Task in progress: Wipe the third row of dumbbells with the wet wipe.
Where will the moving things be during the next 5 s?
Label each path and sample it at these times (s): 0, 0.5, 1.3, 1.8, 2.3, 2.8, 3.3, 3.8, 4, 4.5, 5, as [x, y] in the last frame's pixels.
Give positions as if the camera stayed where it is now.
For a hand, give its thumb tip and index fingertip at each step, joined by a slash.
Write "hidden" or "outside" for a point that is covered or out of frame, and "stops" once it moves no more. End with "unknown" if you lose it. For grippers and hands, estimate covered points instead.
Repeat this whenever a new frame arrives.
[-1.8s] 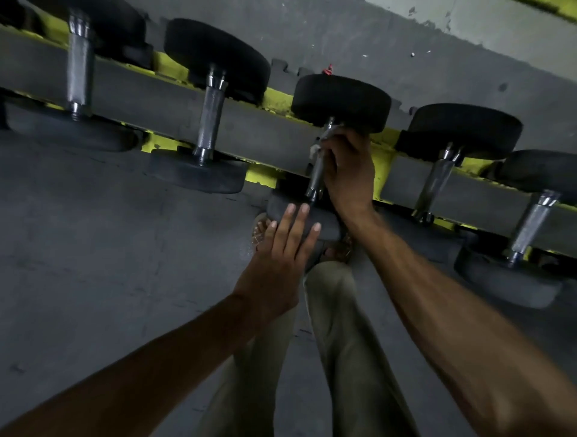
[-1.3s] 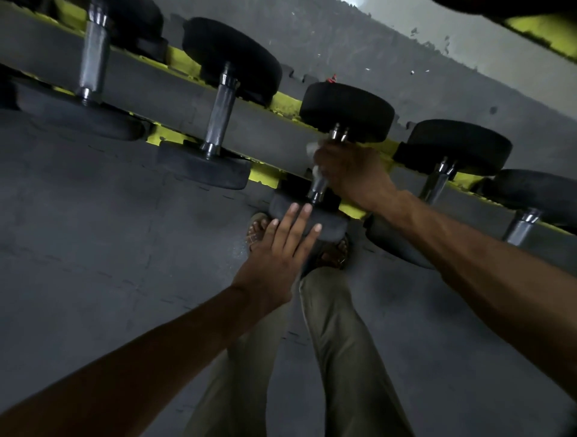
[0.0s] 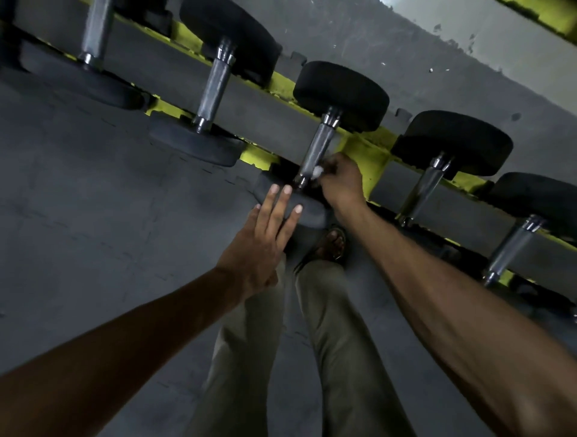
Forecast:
white wet wipe: [317, 172] [331, 141] [329, 117] [319, 125] [317, 135] [306, 138] [307, 140] [296, 166] [292, 177] [321, 125] [324, 122]
left hand: [289, 259]/[291, 197] [282, 269]/[290, 198] [281, 253]/[294, 199] [280, 259]/[295, 200] [277, 258]/[294, 201] [277, 260]/[293, 200] [284, 265]/[293, 200] [290, 269]/[293, 199] [288, 270]/[293, 199] [285, 263]/[292, 200] [283, 256]/[295, 201]
right hand: [318, 172]/[320, 172] [328, 146]/[328, 134] [336, 121]/[334, 124] [327, 139]/[332, 124] [336, 145]/[335, 138] [317, 150]/[314, 143] [326, 149]/[318, 145] [298, 172]/[300, 175] [301, 180]/[300, 175] [333, 133]/[320, 124] [334, 130]/[326, 126]

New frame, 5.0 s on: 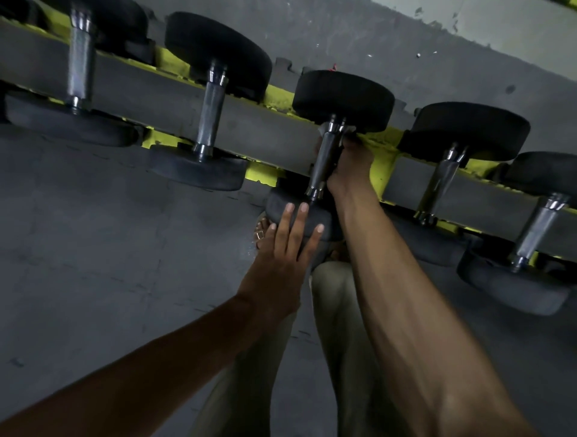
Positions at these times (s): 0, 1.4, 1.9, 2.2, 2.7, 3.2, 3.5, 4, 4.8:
white wet wipe: [328, 130] [316, 155] [327, 186] [316, 128] [323, 131] [335, 135] [307, 155] hidden hidden
right hand: [340, 136]/[331, 134] [329, 157]/[329, 163] [331, 184]/[335, 187] [338, 134]/[319, 129] [341, 140]/[336, 131] [339, 144]/[341, 140] [318, 171]/[311, 166] [302, 187]/[309, 193] [340, 142]/[331, 155]

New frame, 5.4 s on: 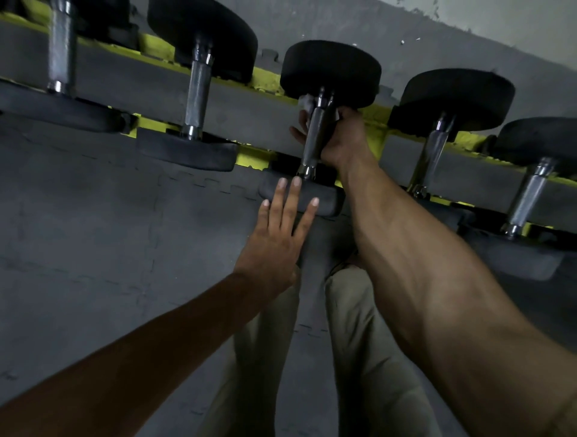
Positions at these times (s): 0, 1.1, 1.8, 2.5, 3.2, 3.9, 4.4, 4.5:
white wet wipe: [307, 105] [315, 161] [414, 185] [427, 176] [425, 140] [433, 133] hidden hidden
left hand: [301, 256]/[308, 193] [301, 253]/[309, 193] [415, 274]/[439, 212] [419, 284]/[441, 217] [412, 281]/[437, 219] [408, 267]/[437, 217] [418, 282]/[442, 219] [420, 286]/[443, 219]
right hand: [340, 111]/[319, 105] [302, 162]/[308, 163] [435, 204]/[412, 195] [449, 190]/[424, 183] [440, 144]/[426, 140] [441, 154]/[433, 135] [416, 175]/[420, 179] [403, 192]/[412, 196]

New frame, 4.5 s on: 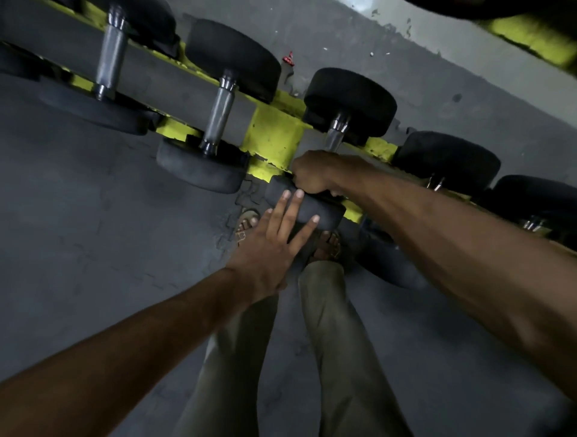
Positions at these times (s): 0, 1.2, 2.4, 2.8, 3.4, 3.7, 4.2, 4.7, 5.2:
white wet wipe: hidden [330, 168] hidden [309, 169] [317, 177] [321, 181] [333, 171] [343, 150] [323, 138]
left hand: [293, 272]/[313, 209] [306, 285]/[314, 208] [302, 274]/[316, 209] [297, 265]/[315, 208] [299, 270]/[313, 209] [299, 270]/[313, 209] [298, 262]/[313, 209] stops
right hand: [300, 183]/[310, 188] [329, 161]/[316, 166] [309, 169]/[311, 169] [316, 169]/[318, 174] [318, 182]/[313, 186] [334, 186]/[326, 188] [338, 183]/[332, 179] [347, 154]/[341, 152] [329, 157]/[326, 149]

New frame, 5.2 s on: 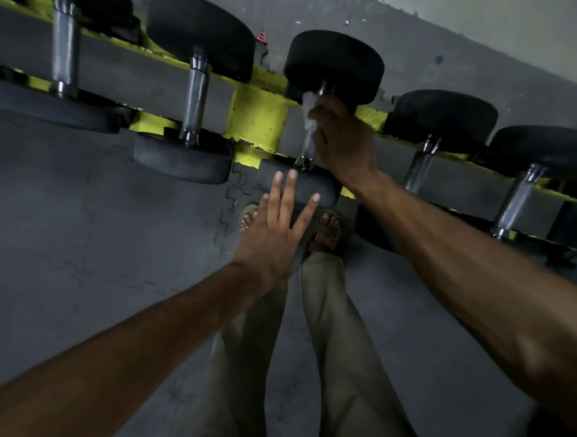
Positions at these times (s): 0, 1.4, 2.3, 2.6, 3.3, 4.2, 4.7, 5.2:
white wet wipe: [310, 111] [303, 128] [304, 116] [334, 112] [312, 101] hidden hidden [288, 158]
left hand: [298, 243]/[309, 188] [304, 259]/[311, 187] [311, 255]/[313, 184] [310, 252]/[313, 183] [299, 244]/[315, 188] [300, 249]/[316, 188] [302, 262]/[315, 188] [297, 243]/[316, 187]
right hand: [318, 131]/[314, 123] [315, 123]/[312, 122] [320, 115]/[314, 109] [329, 129]/[330, 114] [331, 108]/[319, 101] [300, 139]/[310, 140] [294, 153]/[305, 154] [299, 156]/[297, 161]

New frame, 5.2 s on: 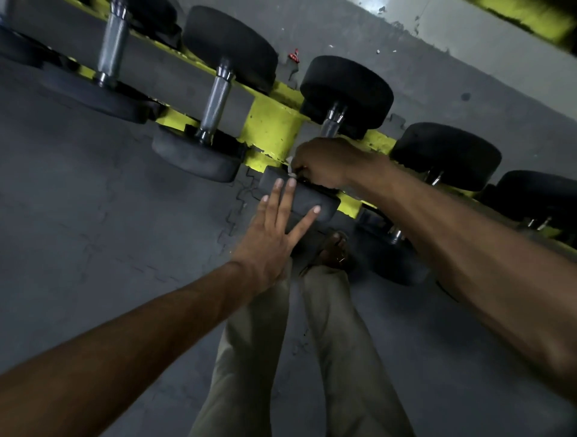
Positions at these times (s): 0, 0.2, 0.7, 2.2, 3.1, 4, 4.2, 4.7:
white wet wipe: [292, 168] [300, 167] [310, 147] hidden [324, 161] [342, 124] [324, 122] [311, 127]
left hand: [288, 249]/[311, 198] [285, 238]/[311, 198] [291, 241]/[310, 198] [287, 243]/[311, 202] [287, 236]/[311, 200] [291, 242]/[312, 200] stops
right hand: [302, 167]/[301, 172] [306, 170]/[308, 169] [321, 167]/[315, 168] [297, 162]/[302, 166] [326, 171]/[319, 175] [342, 129]/[337, 132] [331, 132]/[335, 126] [326, 135]/[326, 135]

